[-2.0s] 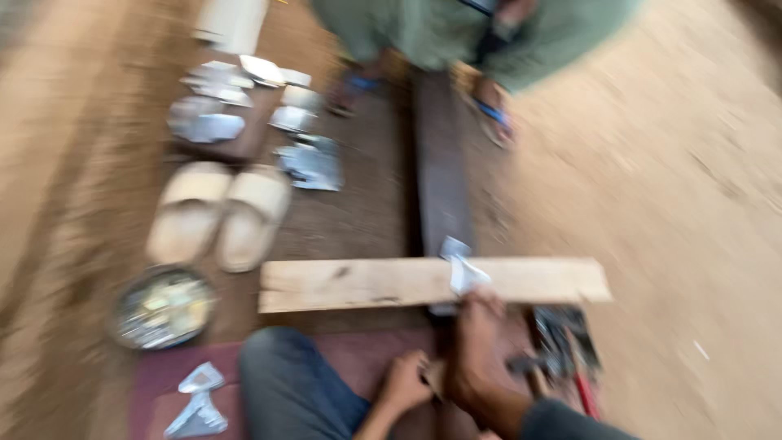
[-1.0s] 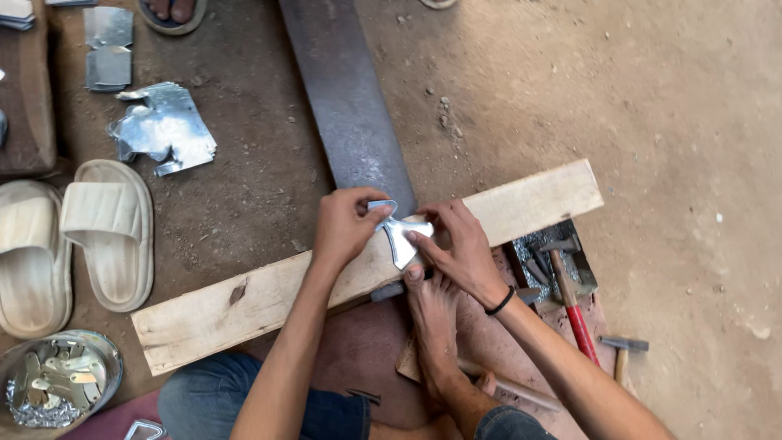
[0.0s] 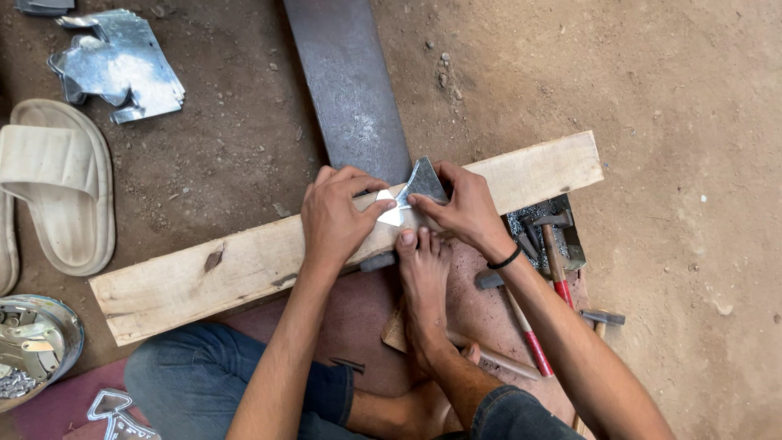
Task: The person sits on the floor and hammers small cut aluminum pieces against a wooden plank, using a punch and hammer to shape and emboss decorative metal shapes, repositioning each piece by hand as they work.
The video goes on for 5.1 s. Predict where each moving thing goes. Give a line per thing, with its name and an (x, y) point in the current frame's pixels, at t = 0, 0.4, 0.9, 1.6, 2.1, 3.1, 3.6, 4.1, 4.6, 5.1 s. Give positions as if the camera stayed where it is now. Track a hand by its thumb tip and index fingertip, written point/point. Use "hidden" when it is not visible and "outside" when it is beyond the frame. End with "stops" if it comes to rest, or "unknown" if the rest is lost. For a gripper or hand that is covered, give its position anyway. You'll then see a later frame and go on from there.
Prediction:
spade-shaped aluminum cutout: (414, 191) (416, 193) (419, 220) stops
steel punch: (348, 363) (348, 363) (359, 316) (381, 224) (402, 207) (407, 213) (406, 218) stops
large wooden-handled hammer with red grip: (518, 314) (518, 314) (518, 314) (503, 300) (516, 282) (451, 243) (484, 255) (480, 251) (474, 250) (457, 248)
left hand: (395, 205)/(383, 189) (396, 206)/(383, 190) (344, 359)/(353, 346) (389, 240)/(400, 215) (400, 214)/(412, 199) (395, 214)/(413, 202) (396, 216)/(411, 202) (398, 219)/(410, 205) (397, 227)/(405, 213) (401, 227)/(410, 210)
right hand: (412, 199)/(427, 175) (412, 201)/(430, 185) (455, 214)/(483, 186) (503, 320)/(513, 290) (511, 315)/(517, 276) (481, 297)/(477, 289) (483, 292)/(481, 293) (487, 287)/(489, 291) (489, 291)/(489, 289) (486, 291)/(490, 296)

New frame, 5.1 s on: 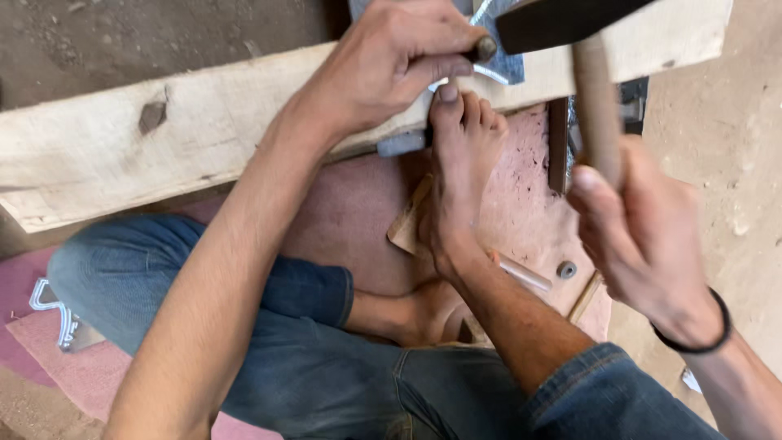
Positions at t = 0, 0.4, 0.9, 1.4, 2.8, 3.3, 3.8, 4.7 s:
spade-shaped aluminum cutout: (499, 59) (499, 59) (499, 59) (499, 59) (499, 59) (499, 59) (464, 15) (408, 99)
steel punch: (481, 50) (477, 59) (477, 50) (479, 53) (476, 72) (457, 48) outside (475, 27)
large wooden-handled hammer with red grip: (594, 92) (687, 152) (611, 104) (578, 118) (651, 151) (567, 147) (534, 200) (523, 209)
left hand: (461, 67)/(482, 36) (456, 69)/(479, 41) (456, 66)/(477, 38) (461, 70)/(482, 40) (447, 83)/(452, 79) (461, 48)/(470, 56) (484, 13)/outside (465, 47)/(489, 12)
right hand: (584, 175)/(580, 184) (607, 172)/(591, 180) (587, 184)/(579, 190) (566, 192)/(569, 190) (597, 206)/(578, 213) (510, 168)/(514, 173) (417, 71)/(421, 48) (418, 79)/(420, 91)

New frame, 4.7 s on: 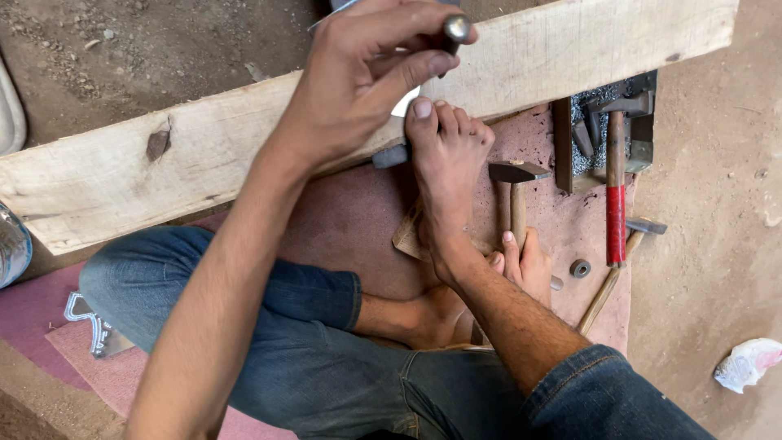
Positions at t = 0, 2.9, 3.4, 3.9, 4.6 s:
spade-shaped aluminum cutout: (403, 100) (403, 100) (403, 100) (403, 100) (373, 38)
steel punch: (452, 37) (443, 63) (446, 66) (394, 39) outside
large wooden-handled hammer with red grip: (518, 205) (597, 122) (553, 131) (538, 133) (517, 116)
left hand: (444, 56)/(464, 21) (418, 78)/(435, 67) (420, 78)/(428, 81) unknown
right hand: (409, 85)/(412, 97) (501, 175)/(507, 188) (491, 175)/(501, 190) (500, 173)/(510, 191) (509, 170)/(515, 176)

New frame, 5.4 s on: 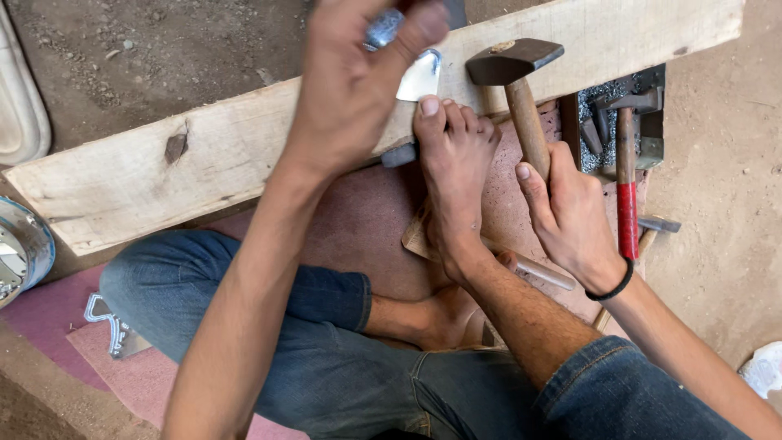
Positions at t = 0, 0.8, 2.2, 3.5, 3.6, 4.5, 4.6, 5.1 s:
steel punch: hidden (465, 44) (471, 63) (471, 76) (471, 76) (468, 75) (469, 76) (468, 82)
large wooden-handled hammer with red grip: (523, 112) (553, 107) (616, 127) (664, 124) (655, 165) (696, 149) (699, 152) (626, 115)
left hand: (417, 28)/(423, 10) (449, 60)/(475, 31) (452, 77)/(469, 56) (452, 92)/(468, 63) unknown
right hand: (523, 167)/(535, 165) (560, 180)/(550, 194) (595, 192)/(571, 199) (609, 197)/(575, 213) (613, 197)/(576, 212) (610, 213)/(581, 213) (606, 210)/(576, 211) (591, 204)/(573, 207)

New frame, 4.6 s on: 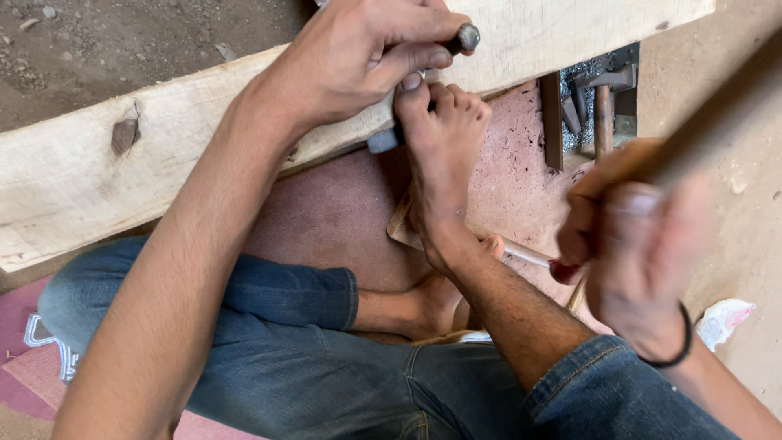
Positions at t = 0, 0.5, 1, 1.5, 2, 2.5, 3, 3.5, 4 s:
spade-shaped aluminum cutout: hidden hidden outside outside outside outside outside outside (412, 58)
steel punch: (462, 40) (461, 46) outside outside outside outside outside outside outside
large wooden-handled hammer with red grip: (721, 110) (635, 77) (539, 152) (492, 175) (493, 174) (498, 176) (524, 102) (496, 79) (514, 89)
left hand: (439, 55)/(458, 32) (444, 63)/(456, 44) outside outside outside outside (395, 0)/outside outside (430, 4)/outside
right hand: (621, 179)/(583, 183) (600, 175)/(576, 180) (527, 190)/(523, 199) (495, 207)/(500, 215) (499, 207)/(502, 217) (498, 207)/(503, 218) (522, 164)/(521, 165) (512, 136)/(521, 131) (518, 141)/(528, 142)

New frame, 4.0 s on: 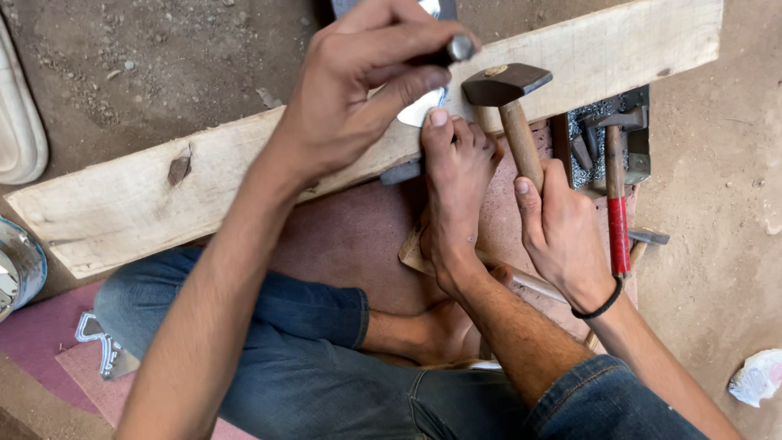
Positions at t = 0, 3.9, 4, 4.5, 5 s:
steel punch: (447, 53) hidden (436, 85) (417, 88) (428, 87)
large wooden-handled hammer with red grip: (517, 132) (536, 144) (560, 131) (567, 141) (529, 143)
right hand: (520, 179)/(531, 179) (553, 205)/(550, 207) (561, 203)/(554, 207) (556, 202)/(554, 213) (531, 214)/(537, 220)

